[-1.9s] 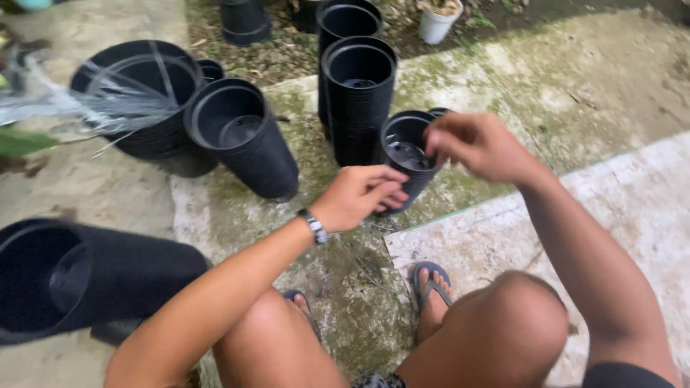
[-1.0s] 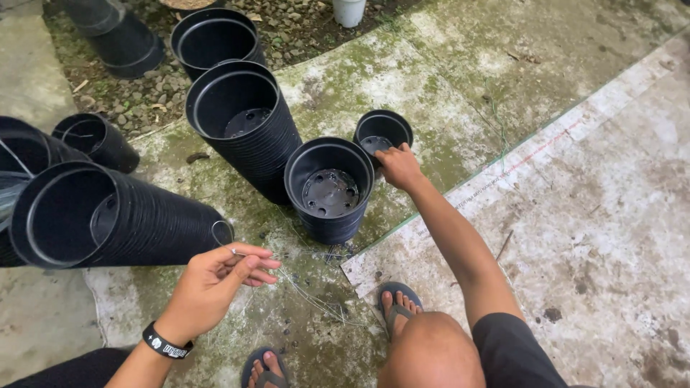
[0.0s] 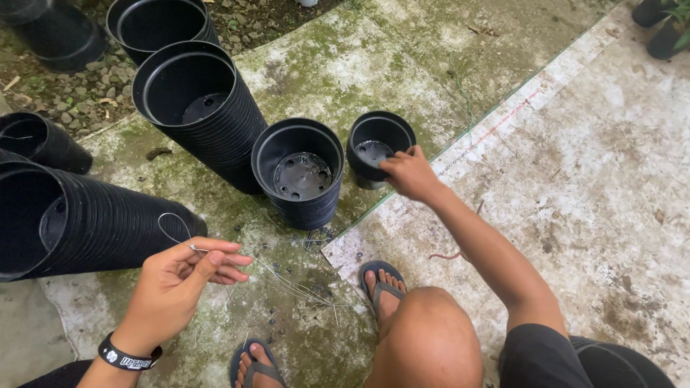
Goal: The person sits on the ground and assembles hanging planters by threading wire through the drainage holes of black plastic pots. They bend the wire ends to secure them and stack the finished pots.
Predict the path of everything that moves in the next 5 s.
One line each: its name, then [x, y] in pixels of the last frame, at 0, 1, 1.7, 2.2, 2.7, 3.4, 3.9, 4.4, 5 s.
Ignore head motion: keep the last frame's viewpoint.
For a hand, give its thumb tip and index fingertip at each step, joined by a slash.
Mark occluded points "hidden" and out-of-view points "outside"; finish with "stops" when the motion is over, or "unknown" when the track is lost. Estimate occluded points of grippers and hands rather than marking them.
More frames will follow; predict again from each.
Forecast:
wire hanger with hook: [254, 262] [256, 267] [223, 261] [217, 282] [208, 274] [170, 218] [182, 222] [169, 223] [195, 231]
small black plastic pot: [381, 144] [393, 159] [414, 117] [407, 149] [394, 175] stops
small black plastic pot: [370, 176] [376, 183] [383, 183] [383, 183] hidden hidden hidden hidden hidden
black plastic pot with drainage holes: [160, 26] [160, 26] [160, 26] [160, 26] [160, 26] [167, 38] [180, 37] [200, 26] [316, 12]
short stack of black pots: hidden hidden hidden hidden hidden hidden hidden [174, 57] [280, 41]
left hand: [217, 254]/[235, 247] [220, 255]/[239, 246] [206, 225]/[219, 215] [181, 232]/[195, 219] [191, 253]/[210, 236] [175, 209]/[182, 213] [184, 214]/[191, 221] [173, 214]/[180, 220] [184, 218]/[190, 221]
right hand: [387, 180]/[383, 170] [406, 189]/[393, 180] [415, 158]/[417, 149] [397, 161]/[394, 153] [255, 36]/outside [206, 48]/[214, 67] [226, 48]/[223, 54] [249, 45]/[241, 50] [361, 55]/[341, 48]

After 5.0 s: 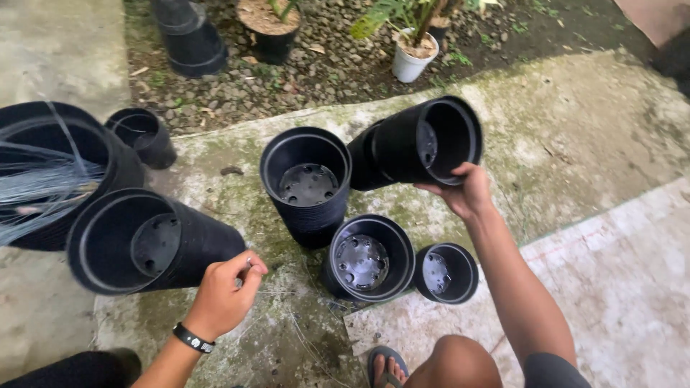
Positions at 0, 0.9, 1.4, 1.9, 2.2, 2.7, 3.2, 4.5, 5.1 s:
wire hanger with hook: [262, 282] [283, 345] [357, 385] [338, 360] [345, 375] [255, 387] outside [308, 384] [330, 367]
black plastic pot with drainage holes: [440, 140] [561, 269] outside [408, 375] [410, 374] [410, 374] [410, 374] [411, 374] [435, 384]
short stack of black pots: [397, 149] [487, 235] outside [375, 366] [395, 365] stops
left hand: [258, 268]/[260, 271] [272, 353]/[283, 345] outside/[363, 386] [334, 375]/[330, 372] [345, 379]/[340, 375] [284, 372]/[287, 373] outside [327, 380]/[336, 379] [346, 372]/[346, 369]
right hand: [456, 168]/[436, 151] [585, 295]/[568, 252] [529, 376]/[515, 359] [441, 367]/[446, 350] outside outside outside outside outside

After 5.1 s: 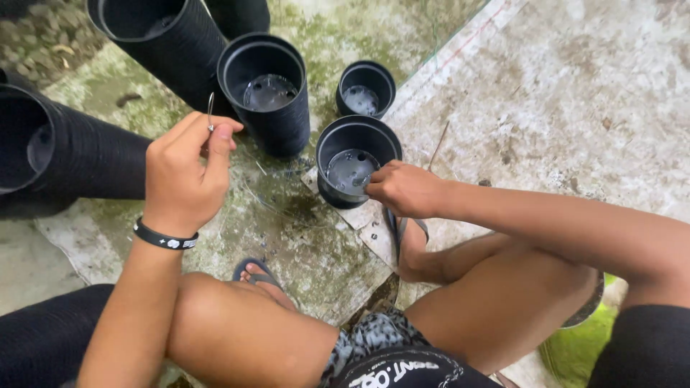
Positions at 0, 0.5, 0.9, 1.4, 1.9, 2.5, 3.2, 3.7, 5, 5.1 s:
wire hanger with hook: [212, 127] [276, 25] outside [403, 9] [464, 23] [497, 7] outside [440, 3] [459, 64] [462, 66]
black plastic pot with drainage holes: [359, 157] [426, 219] [418, 231] [436, 241] [410, 247] [408, 225] [408, 225] [408, 225] [396, 234] [396, 232]
left hand: [225, 123]/[234, 130] outside outside outside outside outside [349, 11]/outside [328, 143]/[352, 107] [386, 171]/[383, 183] [384, 168]/[382, 180]
right hand: [385, 200]/[380, 196] [470, 274]/[451, 262] [481, 309]/[465, 273] [514, 337]/[496, 270] [454, 311]/[431, 286] [532, 123]/[549, 65] [541, 125]/[529, 137] [507, 149]/[492, 152] [485, 199]/[480, 194] [487, 206]/[481, 201]

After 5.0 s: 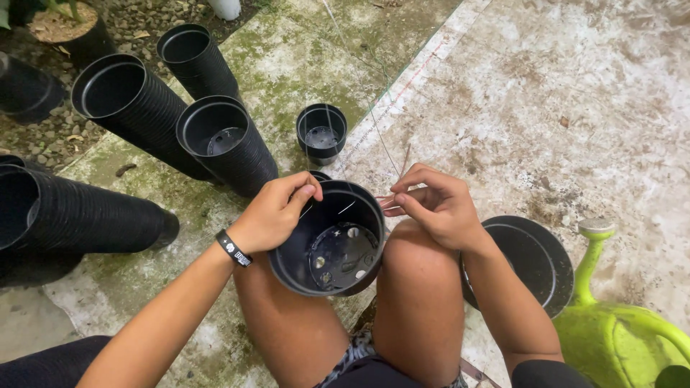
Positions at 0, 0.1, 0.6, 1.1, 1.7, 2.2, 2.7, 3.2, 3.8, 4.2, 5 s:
wire hanger with hook: [347, 92] [342, 92] [254, 79] [257, 87] [252, 92] [307, 87] [330, 85] [323, 86] [329, 80] [321, 81] [303, 78]
black plastic pot with drainage holes: [328, 239] [322, 236] [316, 248] [313, 247] [312, 242] [320, 237] [328, 238] [330, 235] [324, 239] [321, 232] [316, 219]
left hand: [312, 186]/[314, 198] [305, 184]/[309, 195] [302, 183]/[305, 197] [303, 185]/[306, 197] [304, 179]/[309, 192] [304, 181]/[310, 187] [310, 181]/[315, 188] [308, 181]/[314, 185] [286, 172]/[296, 187] [282, 168]/[292, 182] [275, 159]/[285, 172]
right hand: [399, 197]/[394, 192] [394, 200]/[387, 196] [376, 205]/[370, 195] [375, 204]/[369, 194] [377, 202]/[370, 189] [383, 190]/[374, 181] [389, 188]/[382, 181] [388, 187]/[377, 176] [377, 186]/[372, 180] [368, 191]/[360, 180] [342, 180]/[343, 160]

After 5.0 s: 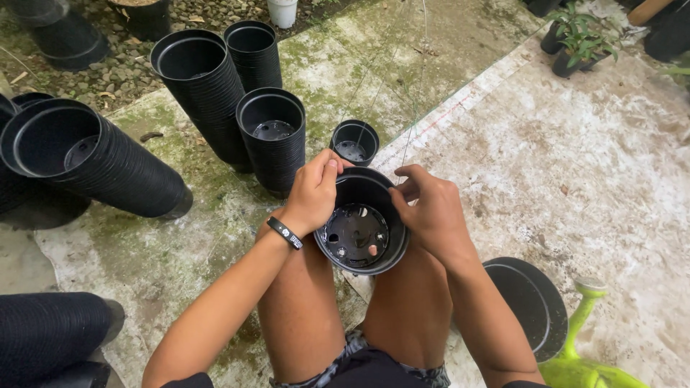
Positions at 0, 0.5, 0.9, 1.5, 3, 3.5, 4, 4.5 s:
wire hanger with hook: [383, 92] [366, 102] [368, 103] [332, 105] [338, 126] [338, 146] [353, 145] hidden
black plastic pot with drainage holes: [361, 221] [358, 218] [368, 216] [365, 208] [369, 205] [368, 203] [365, 204] [374, 204]
left hand: [334, 157]/[337, 172] [310, 163]/[321, 170] [293, 189]/[314, 170] [349, 200]/[341, 187] [349, 234]/[352, 223] [349, 237]/[348, 227] [348, 228]/[348, 218] [350, 226]/[340, 218]
right hand: [393, 191]/[398, 173] [356, 228]/[371, 200] [330, 240]/[326, 219] [388, 220]/[389, 203] [379, 247]/[374, 235] [353, 247]/[354, 235] [357, 242]/[357, 223] [359, 229]/[362, 223]

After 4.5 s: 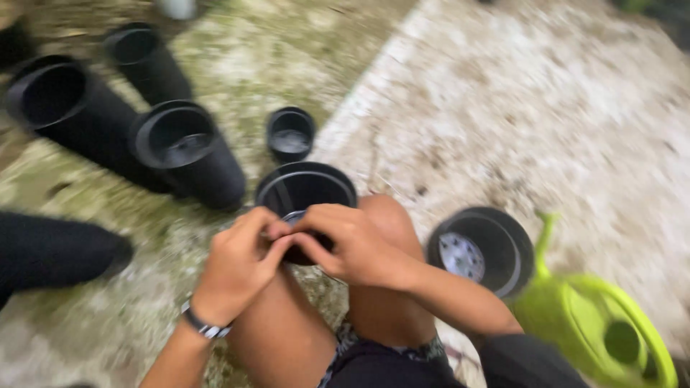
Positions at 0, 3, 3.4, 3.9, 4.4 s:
wire hanger with hook: hidden hidden [385, 157] [344, 145] [404, 107]
black plastic pot with drainage holes: [306, 207] [398, 208] [408, 225] [402, 220] [417, 192]
left hand: [288, 238]/[274, 233] [385, 240]/[389, 230] [390, 243]/[392, 238] [387, 239]/[381, 233] [376, 212]/[367, 192]

